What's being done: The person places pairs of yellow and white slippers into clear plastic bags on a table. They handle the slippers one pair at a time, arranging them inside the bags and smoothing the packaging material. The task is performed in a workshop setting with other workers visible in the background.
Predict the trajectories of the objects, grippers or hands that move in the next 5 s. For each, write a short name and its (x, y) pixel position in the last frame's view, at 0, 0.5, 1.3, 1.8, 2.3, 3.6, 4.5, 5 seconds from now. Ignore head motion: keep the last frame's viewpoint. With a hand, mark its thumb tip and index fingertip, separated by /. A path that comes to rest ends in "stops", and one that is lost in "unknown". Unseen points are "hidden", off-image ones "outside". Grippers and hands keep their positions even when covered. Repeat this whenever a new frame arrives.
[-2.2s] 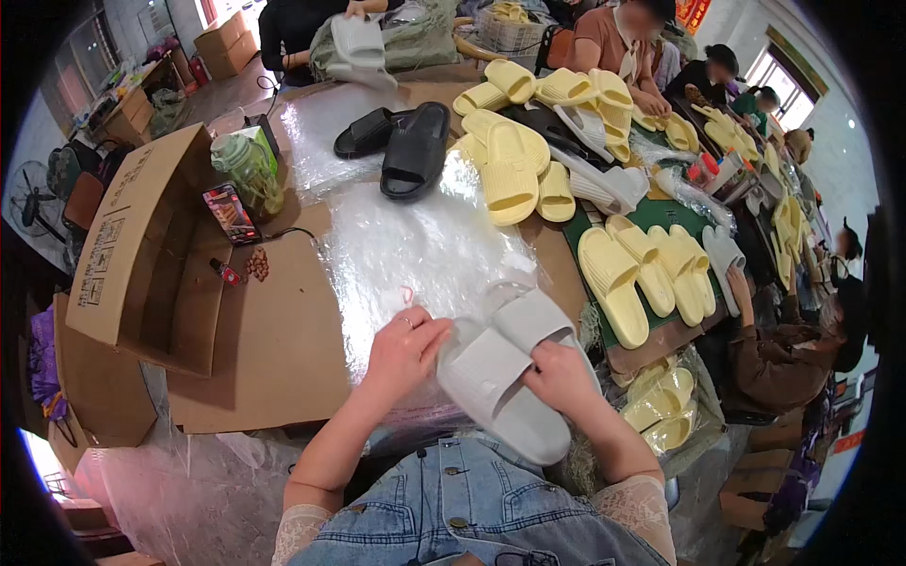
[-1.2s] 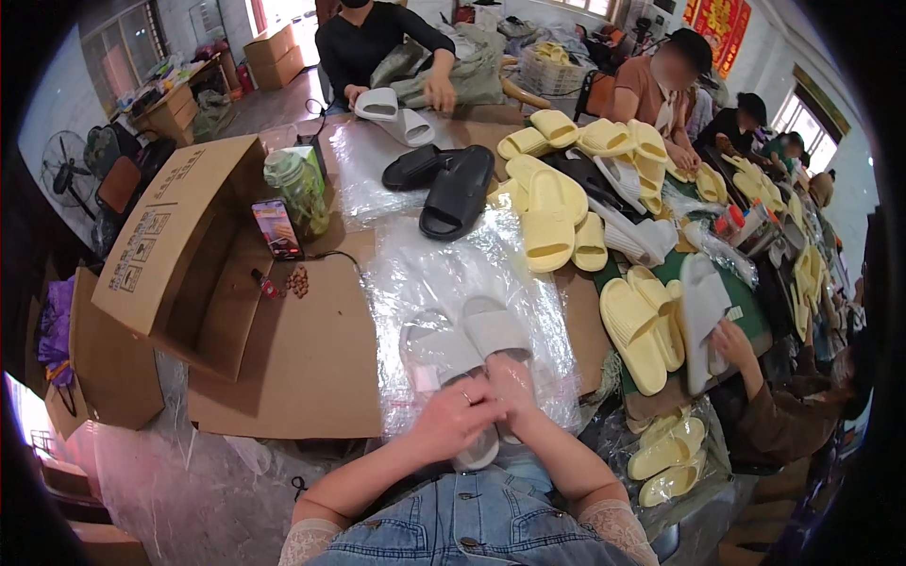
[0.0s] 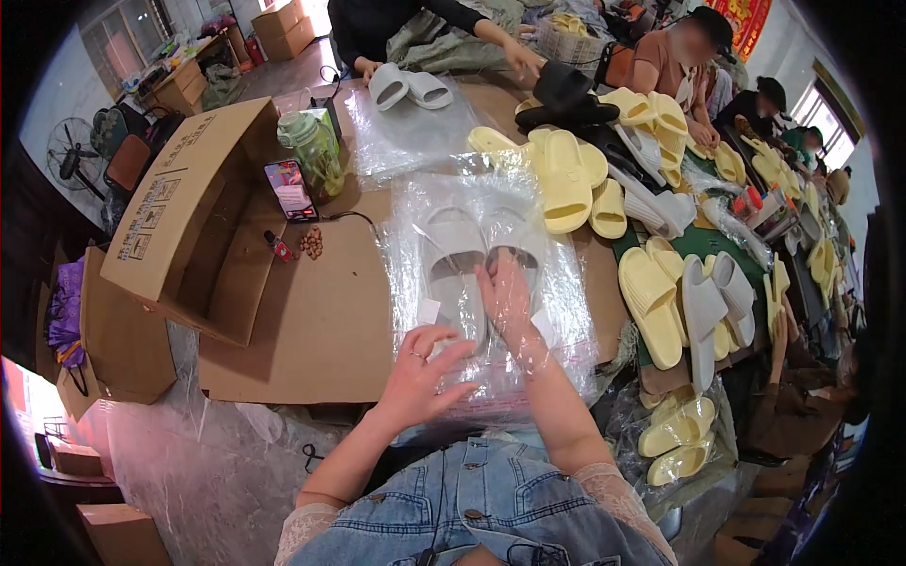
clear plastic bag: (481, 280) (487, 279) (488, 269) (489, 270) (489, 270) (487, 264) (482, 259) (481, 260)
left hand: (467, 380)/(470, 343) (441, 368)/(439, 325) (417, 349)/(416, 316) (400, 367)/(410, 350) (402, 355)/(396, 351) (413, 336)/(408, 343) (418, 336)/(414, 344) (421, 338)/(414, 344)
right hand: (482, 272)/(492, 257) (515, 362)/(527, 327) (571, 378)/(556, 358) (548, 383)/(543, 362) (546, 375)/(550, 366) (428, 368)/(427, 326) (439, 356)/(444, 308) (487, 331)/(506, 294)

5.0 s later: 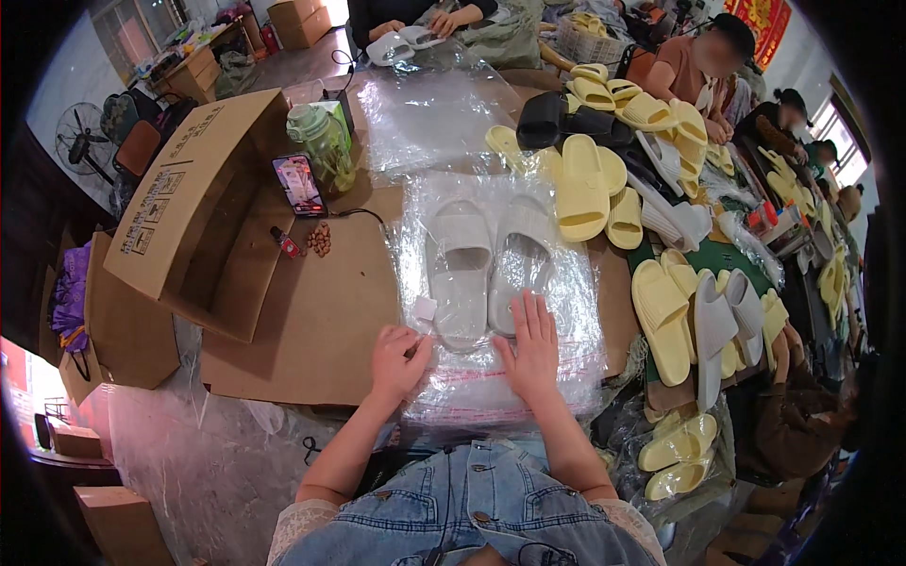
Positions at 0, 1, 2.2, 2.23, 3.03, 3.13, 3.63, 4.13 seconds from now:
pair of light gray slippers: (490, 269) (490, 269) (490, 269) (490, 269) (490, 269) (490, 269) (492, 260) (508, 279)
clear plastic bag: (493, 266) (494, 263) (494, 263) (494, 263) (494, 263) (494, 263) (495, 257) (509, 276)
left hand: (427, 341)/(420, 348) (314, 230)/(312, 236) outside outside (487, 346)/(482, 303) (481, 345)/(474, 303) (477, 351)/(473, 322) (464, 340)/(454, 305)

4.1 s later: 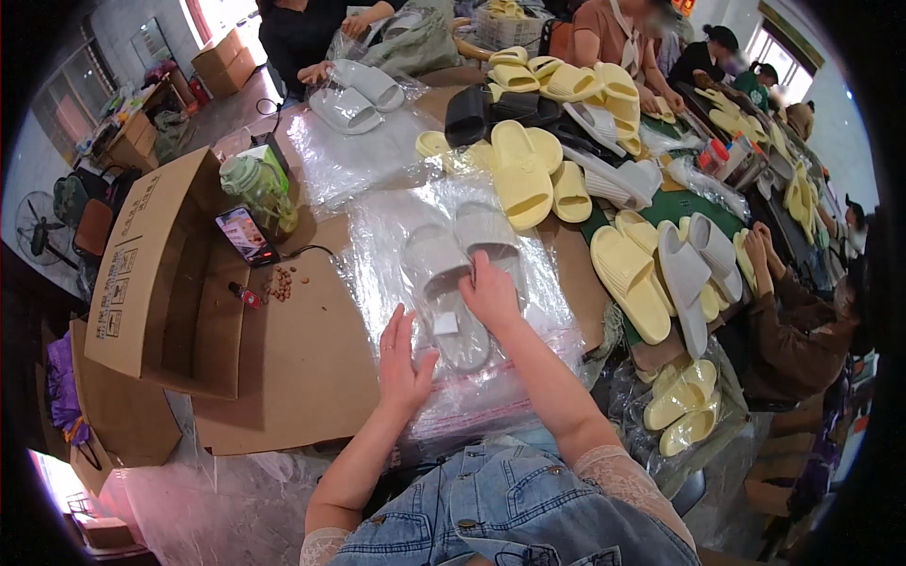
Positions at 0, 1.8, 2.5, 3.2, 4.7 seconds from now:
pair of light gray slippers: (466, 280) (644, 389) (650, 394) stops
clear plastic bag: (467, 277) (642, 388) (650, 394) stops
left hand: (436, 350)/(417, 318) (435, 354)/(421, 326) (441, 353)/(425, 326) (438, 353)/(434, 342) (438, 362)/(429, 350)
right hand: (465, 278)/(477, 266) (622, 365)/(634, 347) (649, 340)/(653, 334) (673, 290)/(705, 277) (705, 270)/(712, 274)

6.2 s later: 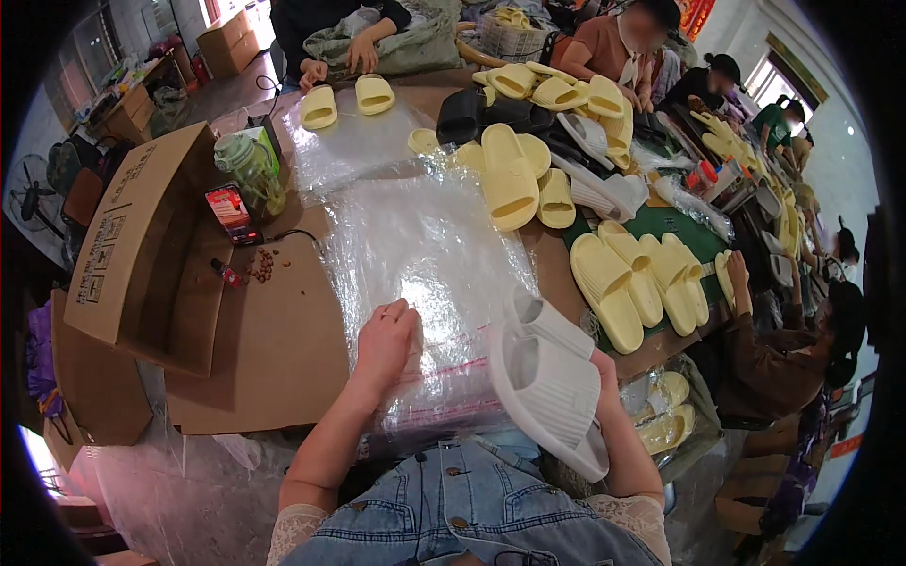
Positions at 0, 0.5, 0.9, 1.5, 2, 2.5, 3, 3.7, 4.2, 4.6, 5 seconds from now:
pair of light gray slippers: (549, 379) (510, 370) (465, 325) (469, 321) (459, 325) (460, 326) (458, 327) (462, 324) (457, 326) (451, 327) (459, 316)
left hand: (413, 330)/(413, 314) (439, 320)/(440, 312) (438, 346)/(438, 339) (453, 373)/(457, 369) (474, 563)/outside (514, 534)/(592, 565) (422, 418)/(455, 454) (225, 327)/(228, 314) (447, 389)/(434, 334) (439, 373)/(447, 333) (472, 371)/(492, 342)
right hand: (558, 373)/(555, 348) (515, 375)/(524, 362) (465, 332)/(476, 327) (467, 332)/(480, 327) (449, 326)/(466, 314) (451, 329)/(467, 312) (451, 330)/(469, 321) (461, 326)/(479, 318) (454, 330)/(472, 321) (449, 344)/(463, 333) (460, 341)/(466, 328)

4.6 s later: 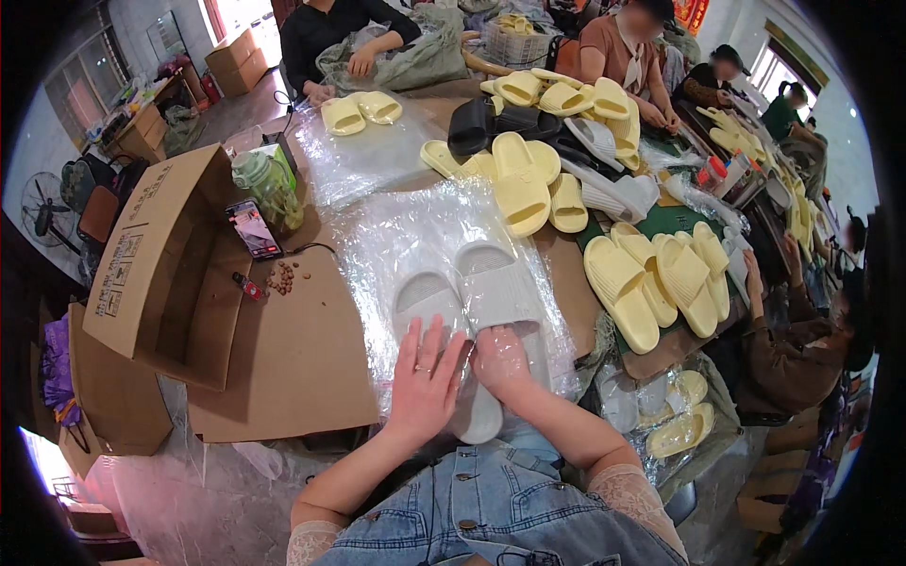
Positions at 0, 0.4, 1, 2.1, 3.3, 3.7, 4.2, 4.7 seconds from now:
pair of light gray slippers: (469, 334) (476, 322) (450, 290) (446, 268) stops
clear plastic bag: (450, 294) (448, 294) (454, 290) (449, 282) stops
left hand: (457, 379)/(464, 339) (489, 375)/(508, 346) (469, 374)/(494, 352) (424, 359)/(402, 323) (386, 355)/(392, 344) (386, 393)/(393, 355) (410, 395)/(399, 354) (388, 377)/(396, 368)
right hand: (468, 350)/(480, 339) (478, 348)/(484, 334) (445, 294)/(458, 291) (510, 350)/(506, 327) (538, 332)/(535, 307) (555, 341)/(534, 320) (542, 314)/(542, 313) (535, 339)/(532, 332)

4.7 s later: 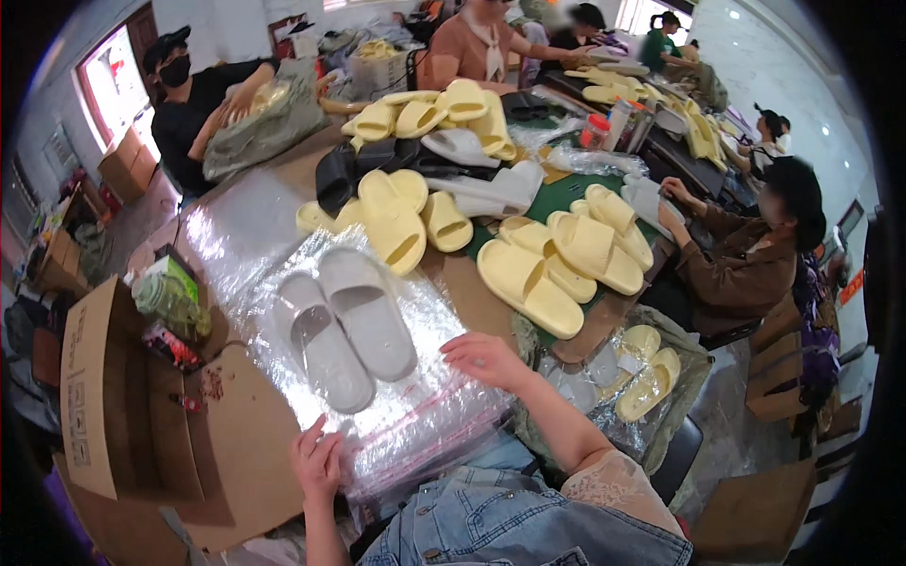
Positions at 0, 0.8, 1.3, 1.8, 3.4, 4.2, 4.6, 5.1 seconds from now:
pair of light gray slippers: (345, 327) (345, 327) (345, 327) (345, 327) (364, 335) (391, 348) (407, 349) (463, 362)
clear plastic bag: (354, 335) (359, 336) (353, 336) (352, 335) (370, 337) (397, 347) (417, 350) (469, 363)
left hand: (336, 445)/(339, 436) (323, 416)/(334, 427) (320, 422)/(328, 431) (319, 421)/(323, 430) (340, 419)/(334, 407) (346, 412)/(343, 407) (352, 409)/(348, 404) (330, 416)/(329, 409)
right hand: (455, 366)/(450, 360) (410, 372)/(403, 344) (402, 389)/(402, 347) (379, 380)/(386, 340) (361, 338)/(371, 335) (397, 347)/(408, 344) (417, 349)/(431, 341) (479, 374)/(484, 360)

